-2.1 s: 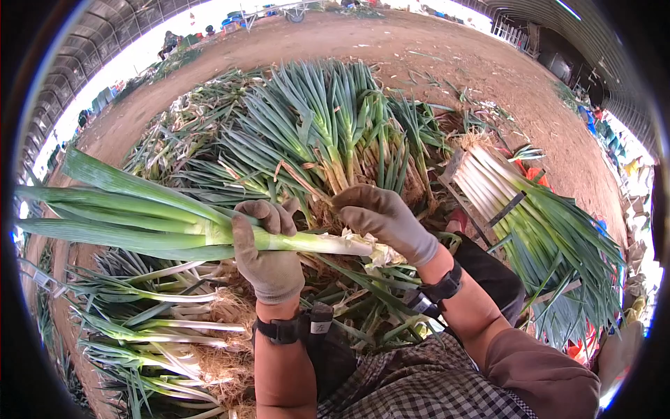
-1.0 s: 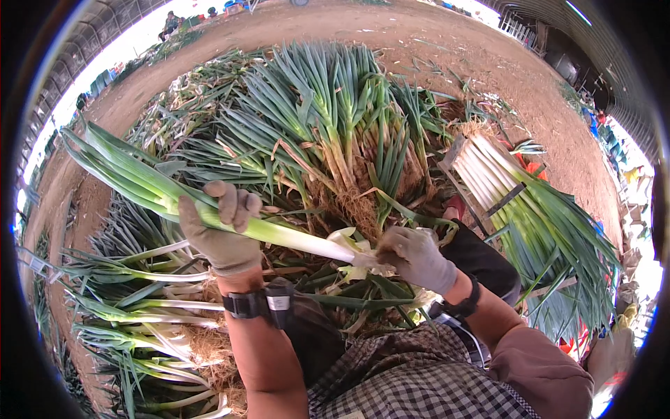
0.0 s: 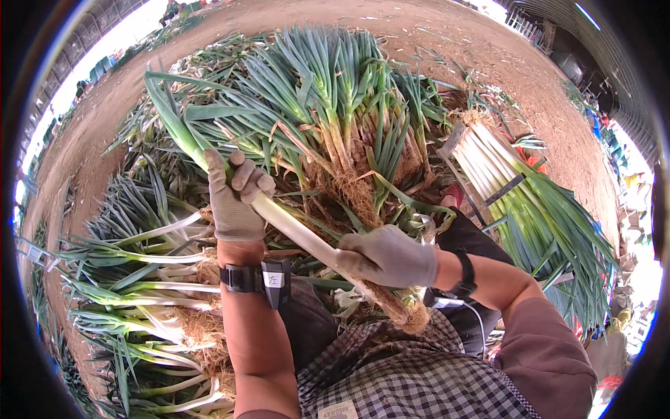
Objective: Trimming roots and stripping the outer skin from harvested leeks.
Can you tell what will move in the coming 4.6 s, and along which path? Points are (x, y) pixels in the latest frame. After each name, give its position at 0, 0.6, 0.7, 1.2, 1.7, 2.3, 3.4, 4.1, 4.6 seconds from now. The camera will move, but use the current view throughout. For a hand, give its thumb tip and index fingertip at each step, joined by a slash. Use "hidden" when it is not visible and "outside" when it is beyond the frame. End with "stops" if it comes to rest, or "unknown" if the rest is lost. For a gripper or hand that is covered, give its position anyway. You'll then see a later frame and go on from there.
leek with green leaves and white stalk: (256, 201) (239, 216) (241, 213) (250, 230) (209, 200) (200, 333) (212, 350) (210, 354) (148, 267)
left hand: (208, 152)/(237, 157) (159, 183)/(181, 186) (160, 180)/(180, 184) (164, 191)/(184, 199) (175, 195)/(182, 188) (195, 317)/(184, 307) (219, 349)/(194, 338) (211, 362)/(187, 346) (143, 272)/(132, 268)
right hand: (340, 262)/(351, 257) (464, 279)/(465, 255) (438, 246)/(426, 220) (414, 276)/(379, 272) (436, 270)/(437, 255) (303, 258)/(305, 232) (306, 284)/(310, 278) (410, 185)/(409, 188) (388, 217)/(388, 212)

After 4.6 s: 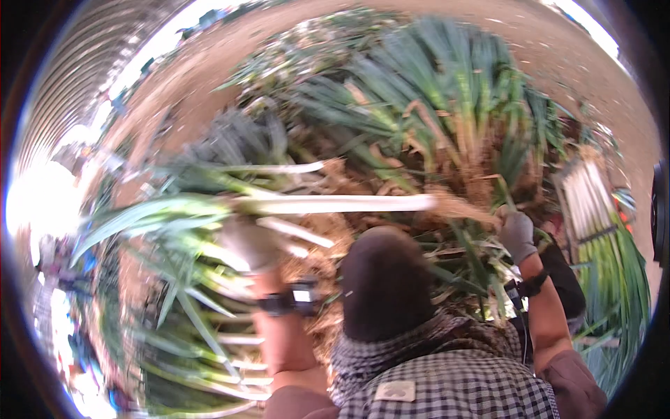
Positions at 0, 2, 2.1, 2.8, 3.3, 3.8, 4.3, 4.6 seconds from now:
leek with green leaves and white stalk: hidden (467, 117) (495, 135) (431, 126) (425, 140) (454, 136) (434, 142) (431, 143)
left hand: (245, 208)/(232, 202) (482, 164)/(482, 178) (502, 180)/(505, 193) (482, 169)/(474, 160) (442, 169)/(438, 164) (448, 243)/(444, 240) (456, 161)/(457, 160) (459, 186)/(460, 161)
right hand: (496, 221)/(497, 216) (474, 274)/(469, 252) (495, 266)/(491, 256) (519, 253)/(533, 245) (471, 293)/(477, 274) (487, 271)/(497, 252) (487, 266)/(489, 250) (482, 269)/(479, 258)

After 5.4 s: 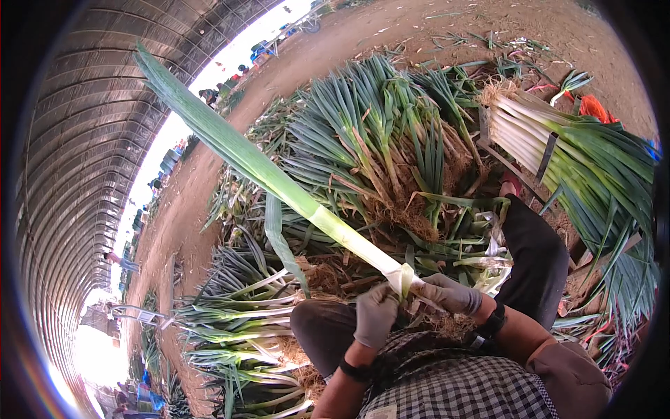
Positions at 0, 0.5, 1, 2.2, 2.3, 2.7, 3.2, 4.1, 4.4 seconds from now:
leek with green leaves and white stalk: (309, 207) (316, 212) (371, 179) (337, 253) (337, 253) (333, 267) (330, 273) (350, 248) (348, 260)
left hand: (383, 283)/(388, 279) (309, 219)/(328, 211) (391, 271)/(403, 276) (331, 260)/(346, 245) (329, 264)/(349, 252) (331, 277)/(353, 252) (335, 289)/(355, 261) (360, 252)/(358, 245) (341, 283)/(361, 240)
right hand: (424, 286)/(407, 302) (410, 288)/(406, 312) (432, 256)/(426, 263) (376, 275)/(368, 273) (376, 280)/(371, 276) (391, 286)/(377, 282) (380, 296)/(388, 298) (385, 294)/(385, 262) (391, 296)/(390, 274)

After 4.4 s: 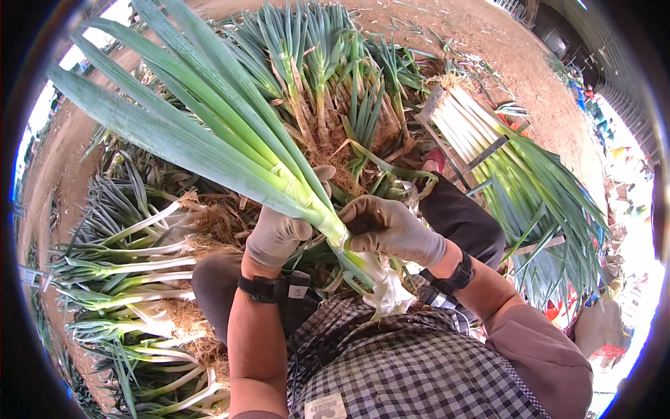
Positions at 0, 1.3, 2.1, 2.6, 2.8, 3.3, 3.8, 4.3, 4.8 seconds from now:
leek with green leaves and white stalk: (298, 194) (300, 186) (301, 196) (268, 210) (252, 226) (231, 232) (248, 268) (218, 267) (237, 330)
left hand: (308, 223)/(319, 169) (331, 193)/(327, 192) (340, 210)/(335, 200) (243, 178)/(265, 193) (194, 181)/(217, 193) (135, 213)/(154, 226) (146, 238)/(160, 251) (163, 268)/(183, 264) (229, 333)/(216, 315)
right hand: (350, 248)/(346, 221) (379, 240)/(385, 221) (415, 242)/(421, 221) (374, 290)/(391, 278) (417, 303)/(430, 295) (381, 270)/(367, 226) (404, 302)/(383, 298) (422, 245)/(421, 221) (308, 271)/(304, 246)

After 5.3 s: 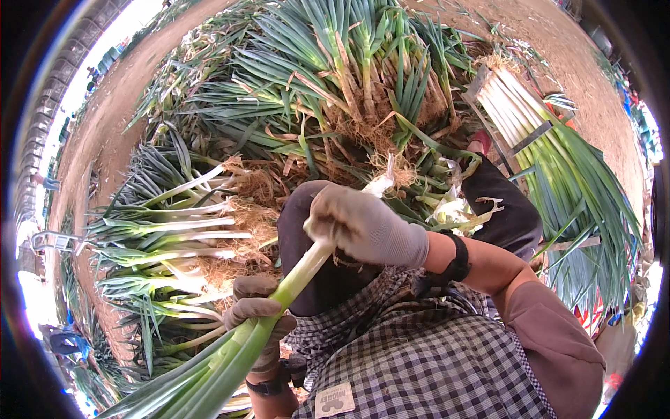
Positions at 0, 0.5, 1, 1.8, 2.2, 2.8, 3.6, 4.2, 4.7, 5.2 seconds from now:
leek with green leaves and white stalk: (288, 291) (292, 302) (301, 308) (308, 313) (317, 307) (314, 312) (250, 296) (258, 298) (273, 316) (287, 327)
left hand: (300, 314)/(275, 305) (298, 358)/(269, 345) (304, 376)/(300, 354) (287, 379)/(304, 374) (306, 406)/(303, 375) (290, 404)/(284, 399) (201, 336)/(187, 316) (216, 348)/(196, 333) (259, 372)/(224, 377) (271, 404)/(257, 406)
right hand: (319, 228)/(318, 226) (426, 133)/(427, 125) (255, 256)/(264, 234) (350, 205)/(349, 213) (404, 153)/(401, 152) (427, 160)/(430, 156) (357, 224)/(353, 200) (333, 234)/(339, 226) (402, 161)/(410, 167) (339, 291)/(335, 282)

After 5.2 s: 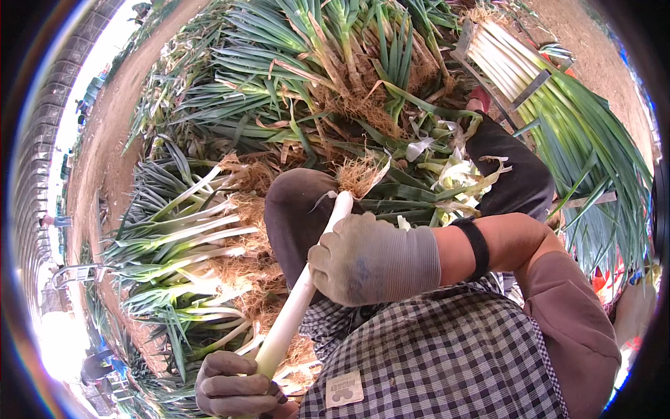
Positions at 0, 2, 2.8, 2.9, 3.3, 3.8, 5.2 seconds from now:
leek with green leaves and white stalk: (288, 319) (296, 336) (297, 340) (297, 339) (300, 322) (312, 305) hidden
left hand: (281, 397)/(266, 401) outside outside outside outside outside (183, 353)/(181, 349)
right hand: (338, 277)/(333, 267) (338, 288)/(330, 280) (337, 300)/(334, 291) (338, 297)/(334, 289) (337, 190)/(336, 186) (364, 216)/(360, 193) (390, 138)/(400, 145)

